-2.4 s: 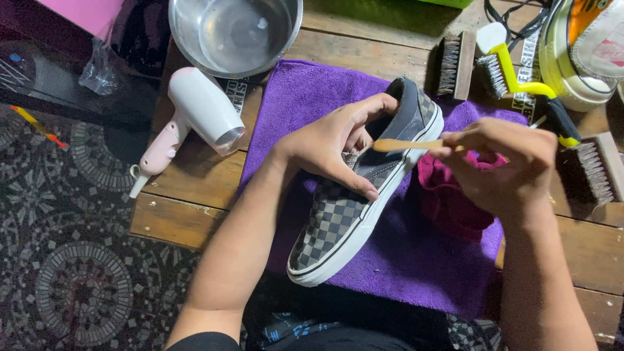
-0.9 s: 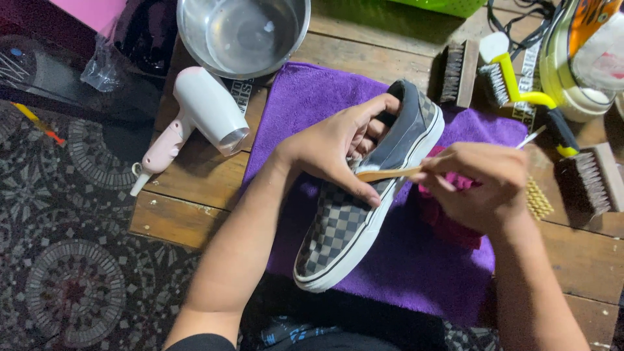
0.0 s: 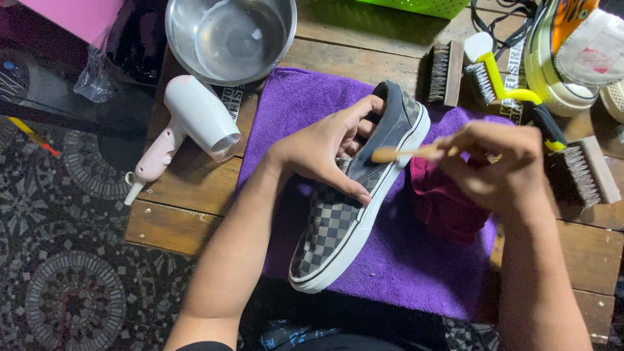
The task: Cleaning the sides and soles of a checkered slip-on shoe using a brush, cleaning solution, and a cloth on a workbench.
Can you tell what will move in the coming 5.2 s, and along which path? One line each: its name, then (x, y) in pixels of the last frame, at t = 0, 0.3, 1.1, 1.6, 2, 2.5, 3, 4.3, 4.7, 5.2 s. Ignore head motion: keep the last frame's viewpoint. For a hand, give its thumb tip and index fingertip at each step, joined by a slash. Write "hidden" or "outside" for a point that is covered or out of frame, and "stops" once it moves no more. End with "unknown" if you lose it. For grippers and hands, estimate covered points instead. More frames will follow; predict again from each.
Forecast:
wooden toothbrush: (426, 153) (440, 133) (438, 137) (443, 125) (418, 155) (439, 133) (394, 168) (416, 159) stops
left hand: (367, 202)/(388, 124) (366, 200)/(388, 110) (367, 202)/(393, 124) (367, 201)/(394, 127) (367, 203)/(393, 128) (367, 203)/(394, 119) (360, 209)/(387, 109) (365, 211)/(401, 122) stops
right hand: (430, 149)/(454, 158) (441, 138)/(461, 144) (439, 135)/(463, 143) (443, 132)/(465, 141) (424, 154)/(445, 164) (436, 138)/(454, 148) (400, 166)/(416, 172) (416, 160)/(427, 163) (416, 162)/(434, 161) (416, 157)/(430, 163)

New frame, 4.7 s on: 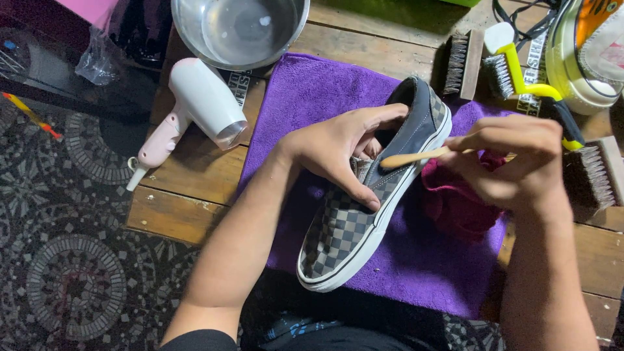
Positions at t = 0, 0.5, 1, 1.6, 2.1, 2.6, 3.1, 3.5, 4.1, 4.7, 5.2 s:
checkered slip-on shoe: (372, 194) (372, 193) (369, 193) (368, 192) (368, 190) (368, 184) (357, 188) (353, 189) (338, 187) (348, 218) (346, 215)
wooden toothbrush: (434, 154) (433, 153) (414, 169) (436, 143) (490, 96) (319, 18) (282, 30) (287, 26) (323, 16) (452, 49) (487, 123)
left hand: (377, 207)/(416, 112) (377, 205)/(418, 115) (372, 203)/(414, 113) (370, 200)/(402, 102) (372, 194)/(413, 105) (375, 177)/(405, 99) (369, 178)/(410, 109) (385, 131)/(407, 105) (361, 144)/(370, 123) (384, 175)/(381, 157) (380, 170)/(385, 150)
right hand: (431, 157)/(449, 157) (431, 152)/(445, 159) (426, 157)/(443, 167) (442, 139)/(462, 148) (492, 97)/(505, 106) (353, 27)/(321, 20) (317, 38)/(290, 38) (323, 30)/(313, 27) (367, 25)/(331, 26) (462, 63)/(460, 72) (511, 137)/(513, 140)

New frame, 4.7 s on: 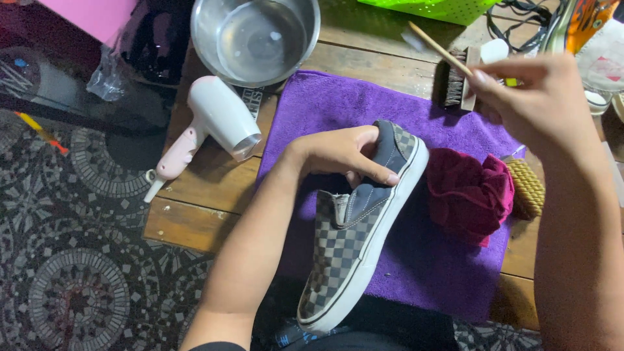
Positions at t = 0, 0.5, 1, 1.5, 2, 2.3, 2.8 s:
wooden toothbrush: (456, 63) (490, 131) (484, 137) (460, 147) (463, 141) (455, 159) (463, 140)
left hand: (396, 181)/(392, 164) (392, 176)/(395, 158) (403, 183)/(402, 174) (410, 174)/(402, 176) (411, 174)/(400, 176) (409, 174)/(399, 173) (409, 174)/(405, 178)
right hand: (466, 76)/(464, 84) (514, 143)/(516, 146) (489, 130)/(501, 142) (460, 150)/(483, 154) stops

